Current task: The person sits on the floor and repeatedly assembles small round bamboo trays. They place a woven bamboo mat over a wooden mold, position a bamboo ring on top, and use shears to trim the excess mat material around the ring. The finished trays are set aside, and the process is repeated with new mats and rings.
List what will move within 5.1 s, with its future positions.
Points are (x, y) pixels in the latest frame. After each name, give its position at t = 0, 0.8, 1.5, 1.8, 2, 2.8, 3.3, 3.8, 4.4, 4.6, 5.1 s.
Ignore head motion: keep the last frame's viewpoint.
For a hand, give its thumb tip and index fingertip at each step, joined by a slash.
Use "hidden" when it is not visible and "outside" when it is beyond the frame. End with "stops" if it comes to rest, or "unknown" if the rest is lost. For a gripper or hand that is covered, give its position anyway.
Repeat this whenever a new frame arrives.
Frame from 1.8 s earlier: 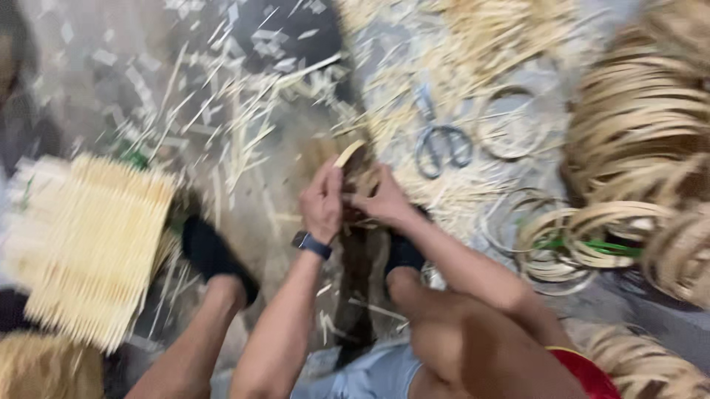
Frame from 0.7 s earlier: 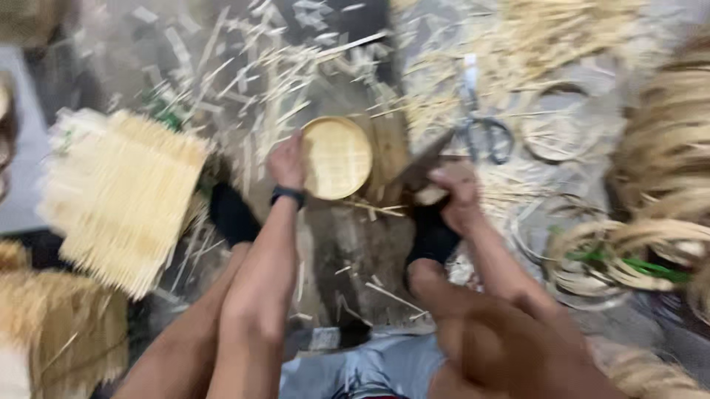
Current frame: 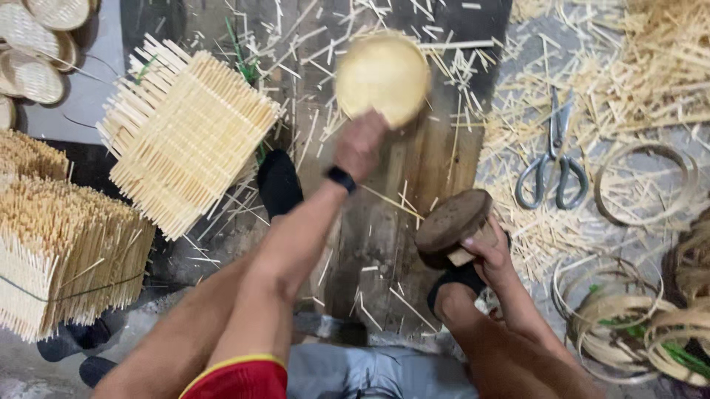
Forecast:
round woven bamboo tray: (382, 80) (324, 26) stops
round wooden mold with handle: (455, 224) (444, 171) (424, 183) (424, 181) (424, 181) hidden hidden hidden hidden hidden hidden
woven bamboo mat: (194, 142) (194, 142) (196, 152) (204, 144) (196, 142) (400, 180) (417, 185) (412, 185) (419, 186) stops
thin bamboo ring: (646, 184) (646, 184) (646, 184) (646, 184) (646, 184) (646, 184) (646, 184) (646, 184) (638, 210) (652, 220) (605, 232)
left hand: (371, 135)/(382, 119) (279, 156)/(228, 96) (234, 186)/(225, 178) (136, 140)/(148, 132) (244, 165)/(237, 135) (312, 176)/(302, 169) (288, 172)/(239, 153) (363, 187)/(359, 174) (340, 160)/(307, 132) (337, 145)/(301, 117) (564, 194)/(572, 202)
right hand: (469, 243)/(471, 207) (458, 211)/(468, 178) (451, 207)/(449, 204) (472, 208)/(465, 211) (491, 197)/(478, 194) (467, 184)/(470, 188) (455, 189)/(465, 180) (449, 190)/(459, 179) (589, 234)/(589, 233) (602, 229)/(603, 228) (585, 271)/(584, 260)

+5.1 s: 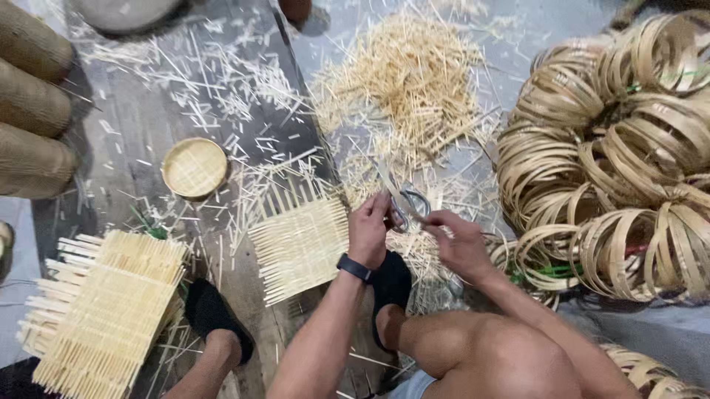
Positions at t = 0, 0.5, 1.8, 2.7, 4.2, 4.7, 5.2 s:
woven bamboo mat: (302, 246) (302, 246) (302, 246) (302, 246) (302, 246) (315, 215) (312, 233)
thin bamboo ring: (402, 197) (337, 208) (304, 265) (282, 232) (302, 243) (306, 223) (305, 227)
left hand: (382, 191)/(395, 194) (289, 206)/(301, 211) (252, 207)/(282, 230) (238, 220)/(249, 222) (275, 246)/(269, 241) (296, 202)/(296, 199) (296, 199)/(298, 201)
right hand: (430, 231)/(425, 225) (430, 170)/(431, 150) (290, 220)/(296, 202) (327, 214)/(330, 205) (333, 223)/(335, 220) (303, 272)/(294, 237) (304, 198)/(314, 206)

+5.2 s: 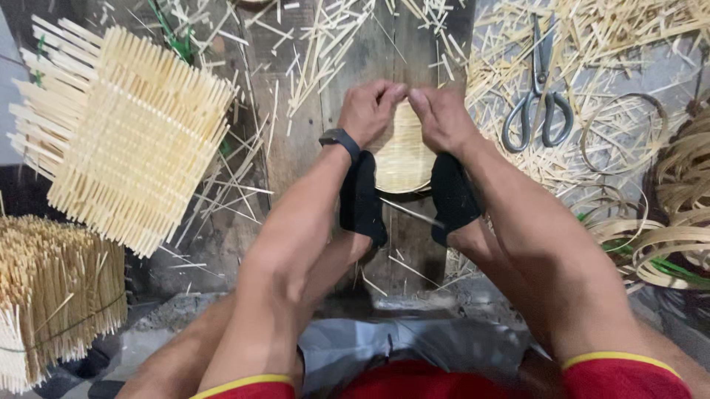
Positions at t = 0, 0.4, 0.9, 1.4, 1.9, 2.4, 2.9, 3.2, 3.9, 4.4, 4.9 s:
round wooden mold with handle: hidden hidden (396, 129) (418, 128) (423, 135) (429, 137) (424, 139) (426, 135) (422, 144) (416, 133) (409, 134)
woven bamboo mat: (404, 150) (397, 180) (435, 167) (461, 144) (449, 171) (465, 163) (442, 172) (445, 140) (437, 146) (431, 137) (424, 135)
thin bamboo ring: (404, 144) (391, 160) (397, 131) (416, 131) (420, 137) (425, 140) (421, 139) (422, 135) (419, 142) (414, 133) (405, 134)
large metal shears: (539, 89) (539, 89) (526, 96) (535, 126) (471, 159) (480, 134) (498, 125) (486, 117) (478, 121) (482, 119) (499, 116)
left hand: (399, 89)/(396, 90) (403, 135)/(393, 109) (380, 164)/(378, 143) (427, 158)/(424, 100) (423, 169)/(413, 117) (434, 169)/(410, 115) (405, 169)/(430, 113) (416, 176)/(443, 116) (400, 174)/(432, 130) (420, 163)/(401, 110) (421, 163)/(396, 101)
right hand: (412, 95)/(417, 108) (515, 70)/(494, 58) (508, 142)/(535, 127) (505, 159)/(520, 162) (456, 183)/(463, 196) (491, 157)/(514, 143) (497, 134)/(519, 124) (499, 138)/(514, 133) (489, 129)/(508, 120) (483, 137)/(508, 120) (487, 136)/(515, 123)

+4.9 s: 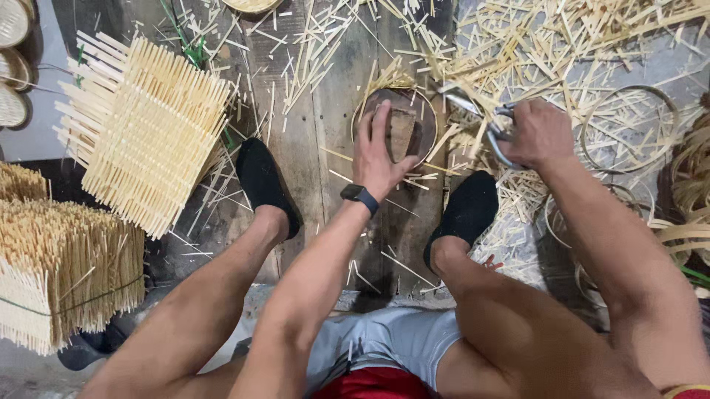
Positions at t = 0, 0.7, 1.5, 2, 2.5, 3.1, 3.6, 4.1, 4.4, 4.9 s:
round wooden mold with handle: (399, 129) (403, 127) (401, 123) (415, 156) (413, 141) (418, 132) (439, 143) (497, 140) (490, 147) (513, 159)
woven bamboo mat: (397, 129) (404, 127) (402, 125) (413, 160) (412, 144) (419, 138) (425, 140) (368, 139) (355, 123) outside
thin bamboo ring: (395, 129) (401, 127) (401, 123) (415, 156) (413, 143) (418, 135) (424, 132) (369, 135) (363, 119) outside
large metal shears: (486, 111) (475, 113) (539, 99) (553, 93) stops
left hand: (413, 159)/(384, 97) (390, 158)/(409, 105) (398, 83)/(374, 71) (417, 114)/(414, 111) (380, 131)/(371, 127) (399, 166)/(400, 171) (412, 147)/(407, 132) (332, 108)/(329, 104) (387, 161)/(392, 136) outside
right hand: (489, 133)/(520, 120) (489, 131)/(513, 127) (529, 126)/(555, 123) (449, 138)/(452, 139) (454, 139)/(454, 142) (445, 156)/(447, 161) (428, 164)/(458, 135) (515, 150)/(513, 139) (509, 157)/(509, 145) (527, 167)/(528, 155)

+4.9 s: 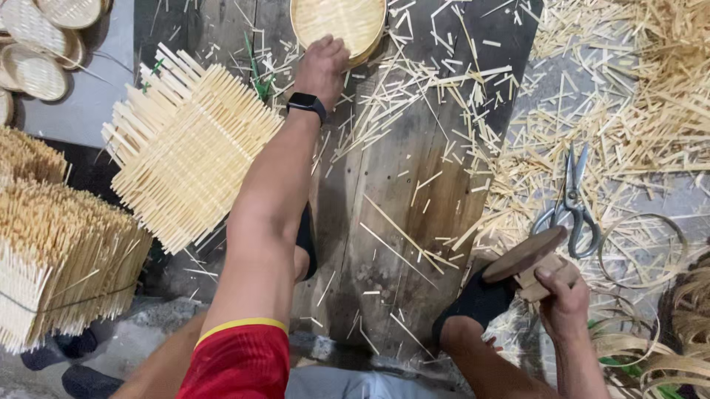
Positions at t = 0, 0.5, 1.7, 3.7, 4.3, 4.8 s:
round wooden mold with handle: (528, 259) (508, 246) hidden hidden hidden hidden
woven bamboo mat: (338, 22) (353, 60) stops
woven bamboo mat: (197, 155) (197, 155) (385, 181) (444, 225) (432, 218) (433, 212)
left hand: (334, 63)/(346, 51) (362, 92)/(360, 60) (382, 244)/(393, 224) (328, 85)/(302, 66) (380, 211)/(375, 199) (376, 207)/(372, 194)
right hand: (543, 272)/(542, 258) (531, 268)/(525, 233) (514, 231)/(490, 224) (487, 109)/(502, 94) (471, 230)/(474, 221) (471, 220)/(481, 216)

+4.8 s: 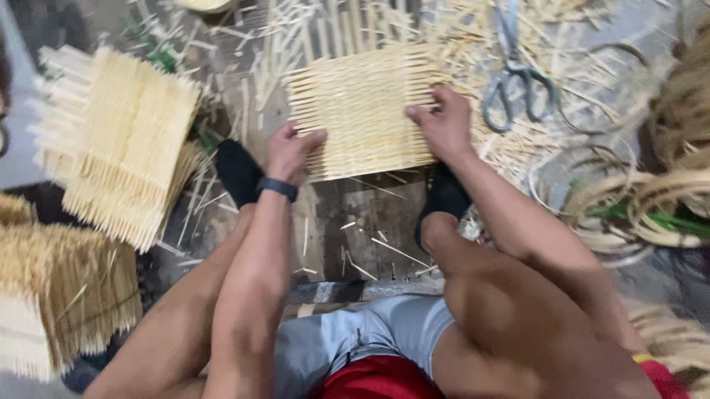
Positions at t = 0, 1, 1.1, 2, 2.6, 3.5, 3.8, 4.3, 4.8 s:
woven bamboo mat: (364, 113) (380, 124) (380, 124) (380, 124) (380, 124) (380, 124) (380, 124) (380, 124) (398, 108)
thin bamboo ring: (605, 89) (470, 151) (451, 160) (411, 219) (382, 136) (379, 114) (381, 116) (378, 121) (396, 116)
left hand: (320, 134)/(314, 124) (381, 73)/(387, 88) (395, 104)/(395, 126) (335, 99)/(363, 156) (318, 88)/(308, 115) (325, 121)/(320, 121) (331, 125)/(323, 123) (331, 129)/(323, 124) (364, 88)/(362, 76)
right hand: (409, 111)/(418, 103) (462, 191)/(476, 165) (474, 152)/(500, 115) (361, 170)/(382, 160) (427, 85)/(432, 118) (421, 110)/(428, 101) (422, 113)/(429, 105) (422, 117)/(426, 113) (369, 195)/(372, 113)

